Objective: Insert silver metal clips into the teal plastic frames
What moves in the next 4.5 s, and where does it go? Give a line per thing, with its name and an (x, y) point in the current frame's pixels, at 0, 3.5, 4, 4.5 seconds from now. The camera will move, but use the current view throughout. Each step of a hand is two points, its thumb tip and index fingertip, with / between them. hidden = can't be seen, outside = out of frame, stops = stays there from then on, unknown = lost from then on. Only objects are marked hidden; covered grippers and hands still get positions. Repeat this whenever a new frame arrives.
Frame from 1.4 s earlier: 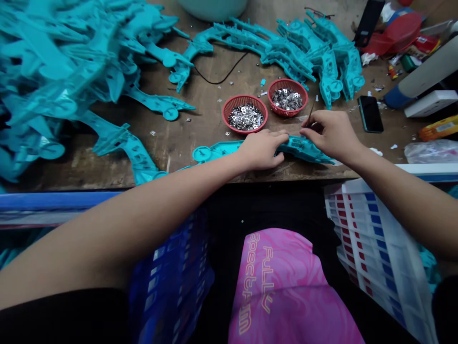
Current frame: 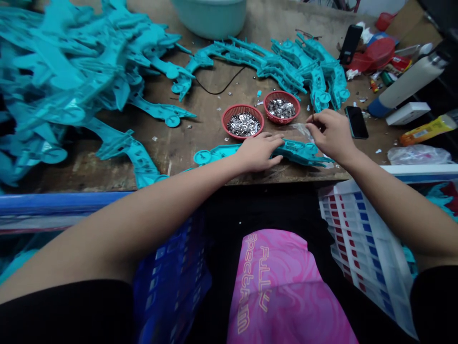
teal plastic frame: (270, 149) hidden (424, 203) hidden
left hand: (280, 157)/(283, 144) (254, 242)/(241, 251) (258, 237)/(259, 240) (253, 211)/(255, 205)

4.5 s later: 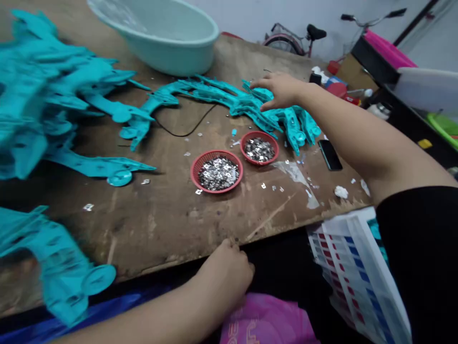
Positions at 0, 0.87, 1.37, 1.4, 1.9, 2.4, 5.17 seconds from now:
bunch of teal plastic frames: (233, 98) (229, 104) (227, 102) (227, 102) (233, 105) (233, 104) (402, 265)
left hand: (241, 290)/(243, 276) (259, 278)/(257, 267) (259, 285)/(259, 275) (258, 286)/(259, 276) (253, 295)/(257, 282) (261, 300)/(263, 284) (238, 257)/(246, 255)
right hand: (256, 118)/(246, 91) (241, 115)/(234, 105) (242, 118)/(230, 110) (243, 118)/(230, 110) (241, 121)/(234, 111) (241, 119)/(230, 110) (399, 236)/(418, 227)

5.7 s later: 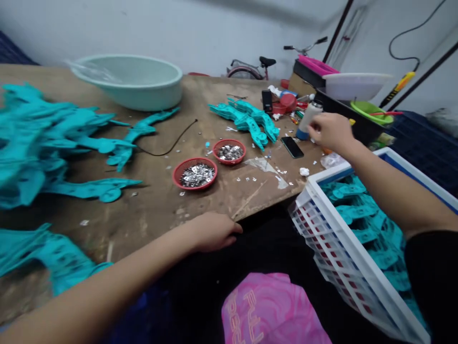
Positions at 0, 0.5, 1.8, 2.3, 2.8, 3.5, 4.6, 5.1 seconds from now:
bunch of teal plastic frames: (242, 119) (246, 124) (244, 128) (322, 82) (354, 159) (386, 239) (395, 240) (383, 234)
left hand: (231, 240)/(242, 236) (220, 240)/(223, 237) (224, 246)/(227, 244) (221, 249)/(232, 247) (229, 258)/(234, 251) (232, 259)/(236, 255) (235, 260)/(237, 253) (232, 257)/(240, 250)
right hand: (309, 131)/(310, 131) (245, 135)/(237, 123) (249, 138)/(242, 132) (284, 76)/(290, 54) unknown

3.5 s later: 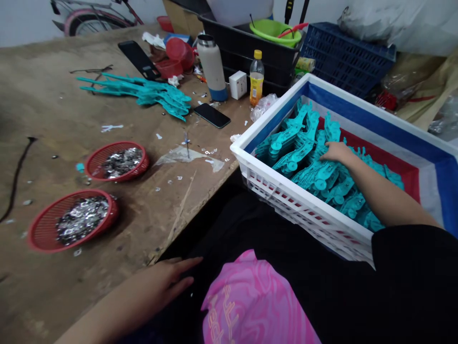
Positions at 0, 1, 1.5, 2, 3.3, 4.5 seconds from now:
left hand: (192, 272)/(202, 260) (192, 272)/(202, 258) (190, 271)/(203, 254) (187, 277)/(203, 257) (176, 270)/(192, 257) (177, 269)/(185, 260)
right hand: (316, 159)/(324, 145) (313, 159)/(325, 135) (316, 152)/(323, 140) unknown

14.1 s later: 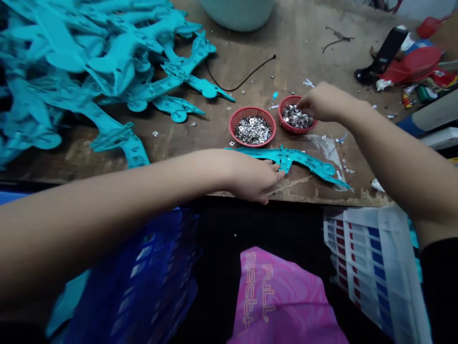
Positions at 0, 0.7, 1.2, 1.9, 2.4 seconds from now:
teal plastic frame: (286, 159) (269, 164) (267, 164) stops
small silver metal clip: hidden hidden (310, 113) (298, 117) (291, 129)
left hand: (265, 189)/(288, 168) (255, 190)/(267, 184) (255, 199)/(277, 182) (285, 135)/(292, 127) (295, 130)/(291, 128)
right hand: (304, 110)/(297, 110) (306, 120)/(296, 121) (315, 114)/(308, 108) (299, 121)/(290, 116) (290, 128)/(288, 132)

